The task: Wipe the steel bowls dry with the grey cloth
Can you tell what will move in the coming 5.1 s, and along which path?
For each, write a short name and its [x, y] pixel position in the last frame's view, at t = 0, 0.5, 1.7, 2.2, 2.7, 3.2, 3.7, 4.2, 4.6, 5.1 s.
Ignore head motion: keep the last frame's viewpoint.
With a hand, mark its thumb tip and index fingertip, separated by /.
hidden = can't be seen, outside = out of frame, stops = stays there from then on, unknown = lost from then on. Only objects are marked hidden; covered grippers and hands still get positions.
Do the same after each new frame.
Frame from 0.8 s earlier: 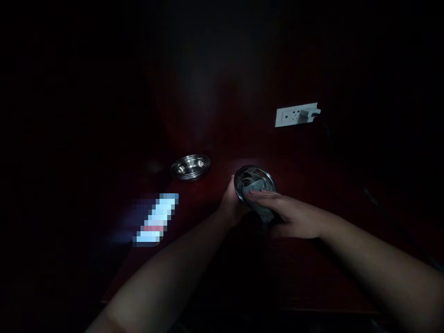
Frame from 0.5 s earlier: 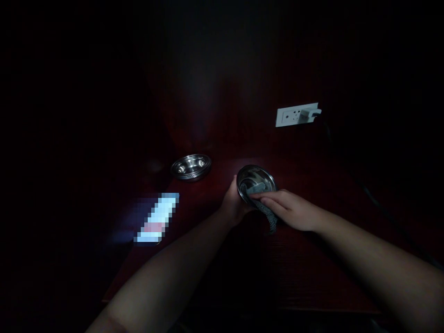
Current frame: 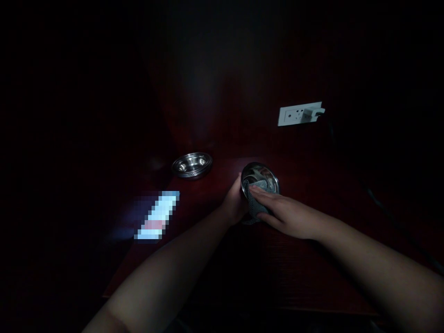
small steel bowl: [260, 181] [257, 184] [256, 181] [261, 188] [253, 185] [250, 184] [247, 184] [250, 184] [249, 183] [254, 184]
grey cloth: [257, 201] [257, 201] [275, 191] [258, 195] [258, 207] [258, 205] [261, 202] [258, 203] [260, 196] [262, 199]
left hand: [242, 171]/[269, 179] [236, 173]/[264, 181] [270, 204]/[252, 165] [249, 187]/[263, 183] [236, 176]/[258, 180] [230, 172]/[256, 175] [225, 171]/[257, 174] [228, 172]/[259, 175] [228, 171]/[258, 177] [231, 171]/[262, 179]
right hand: [258, 216]/[245, 191] [261, 212]/[249, 209] [274, 177]/[258, 180] [259, 205]/[242, 198] [263, 224]/[244, 190] [266, 216]/[244, 203] [269, 207]/[255, 192] [269, 211]/[251, 197] [271, 200]/[257, 188] [264, 209]/[254, 210]

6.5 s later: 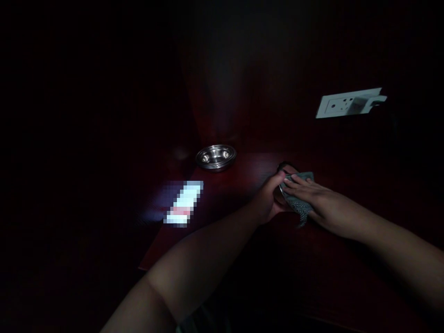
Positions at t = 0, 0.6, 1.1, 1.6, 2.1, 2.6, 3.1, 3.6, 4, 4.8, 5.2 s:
small steel bowl: [288, 182] [289, 182] [298, 186] [296, 185] [292, 184] [297, 188] [291, 186] [292, 182] [294, 183] [293, 184] [294, 190]
grey cloth: [300, 196] [302, 199] [298, 196] [296, 189] [295, 183] [313, 180] [297, 182] [296, 189] [300, 198] [305, 199] [319, 184]
left hand: [283, 173]/[299, 177] [279, 171]/[296, 179] [279, 170]/[303, 184] [283, 172]/[303, 180] [282, 172]/[302, 177] [283, 172]/[303, 180] [275, 169]/[297, 170] [280, 172]/[300, 178] [287, 176]/[293, 177] [294, 181]/[290, 173] [283, 177]/[294, 173]
right hand: [306, 206]/[281, 187] [301, 208]/[289, 209] [301, 208]/[277, 186] [296, 202]/[286, 173] [301, 199]/[290, 185] [320, 185]/[308, 188] [315, 195]/[289, 178] [299, 204]/[285, 191] [297, 207]/[283, 195] [298, 198]/[300, 209] [325, 172]/[323, 171]

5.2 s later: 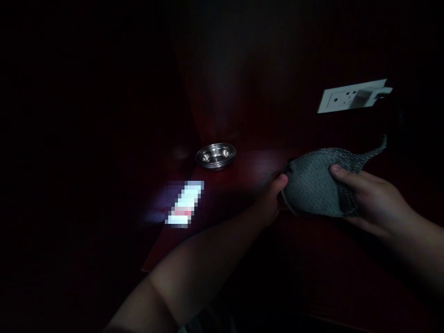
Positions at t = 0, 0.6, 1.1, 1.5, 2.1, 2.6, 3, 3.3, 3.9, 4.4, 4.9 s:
small steel bowl: [296, 189] [284, 180] [290, 182] [294, 183] [288, 177] [290, 179] [293, 178] [292, 184] [294, 180] [290, 183] [289, 178]
grey cloth: [321, 182] [301, 184] [298, 196] [347, 162] [299, 188] [299, 195] [317, 193] [328, 171] [300, 200] [333, 166] [294, 187]
left hand: [284, 175]/[296, 171] [269, 168]/[297, 170] [270, 167]/[297, 174] [268, 166]/[298, 170] [279, 172]/[291, 171] [277, 177]/[281, 164] [292, 184]/[288, 162] [288, 179]/[287, 162] [284, 177]/[286, 166] [276, 169]/[290, 169] [279, 170]/[300, 174]
right hand: [328, 170]/[326, 168] [313, 201]/[285, 181] [304, 201]/[282, 194] [360, 152]/[354, 152] [307, 201]/[283, 186] [302, 203]/[296, 213] [316, 181]/[305, 183] [342, 159]/[338, 158] [302, 206]/[279, 188] [346, 159]/[336, 157] [307, 203]/[283, 187]

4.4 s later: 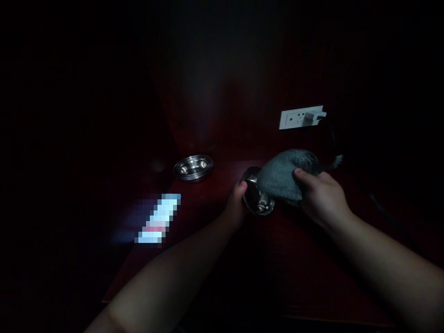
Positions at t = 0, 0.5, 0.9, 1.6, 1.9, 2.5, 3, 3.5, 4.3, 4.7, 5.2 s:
grey cloth: [287, 176] [262, 195] [263, 201] [264, 205] [264, 208] [267, 201] [265, 201] [268, 198] [265, 195] [268, 197] [269, 203]
left hand: [244, 180]/[257, 179] [247, 181]/[265, 183] [245, 180]/[267, 187] [248, 181]/[269, 190] [248, 180]/[268, 191] [251, 182]/[265, 184] [248, 180]/[264, 186] [245, 179]/[264, 183] [245, 179]/[261, 181] [245, 180]/[264, 185] [246, 179]/[267, 189]
right hand: [295, 170]/[289, 168] [272, 209]/[253, 196] [270, 213]/[251, 210] [262, 216]/[251, 208] [267, 218]/[249, 191] [270, 214]/[251, 189] [272, 212]/[252, 195] [272, 187]/[262, 186] [269, 208]/[253, 197] [269, 206]/[255, 202] [263, 204]/[258, 205]

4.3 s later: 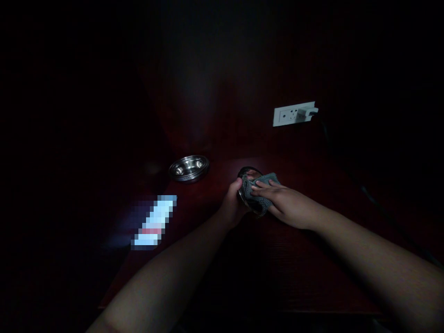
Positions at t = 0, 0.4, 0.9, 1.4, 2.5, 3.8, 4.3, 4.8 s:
grey cloth: [260, 192] [262, 194] [263, 200] [267, 197] [261, 205] [285, 171] [260, 199] [264, 206]
left hand: [240, 178]/[255, 179] [240, 178]/[259, 183] [241, 178]/[262, 186] [242, 179]/[262, 184] [243, 179]/[261, 187] [239, 178]/[261, 181] [238, 177]/[261, 186] [236, 177]/[259, 182]
right hand: [265, 205]/[248, 195] [264, 203]/[251, 200] [257, 201]/[253, 202] [262, 190]/[256, 190] [261, 210]/[242, 198] [289, 162]/[284, 163] [259, 206]/[246, 200] [265, 215]/[256, 219]

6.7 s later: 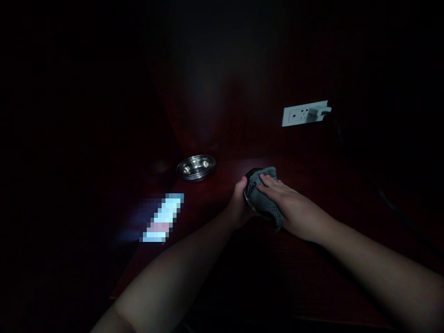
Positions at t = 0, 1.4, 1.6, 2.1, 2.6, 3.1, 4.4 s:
grey cloth: [265, 194] [269, 201] [269, 200] [270, 199] [270, 201] [272, 200] [266, 202]
right hand: [273, 207]/[255, 186] [269, 202]/[263, 205] [270, 194]/[268, 199] [270, 192]/[272, 198] [270, 193]/[270, 199] [272, 191]/[272, 197] [273, 214]/[251, 190]

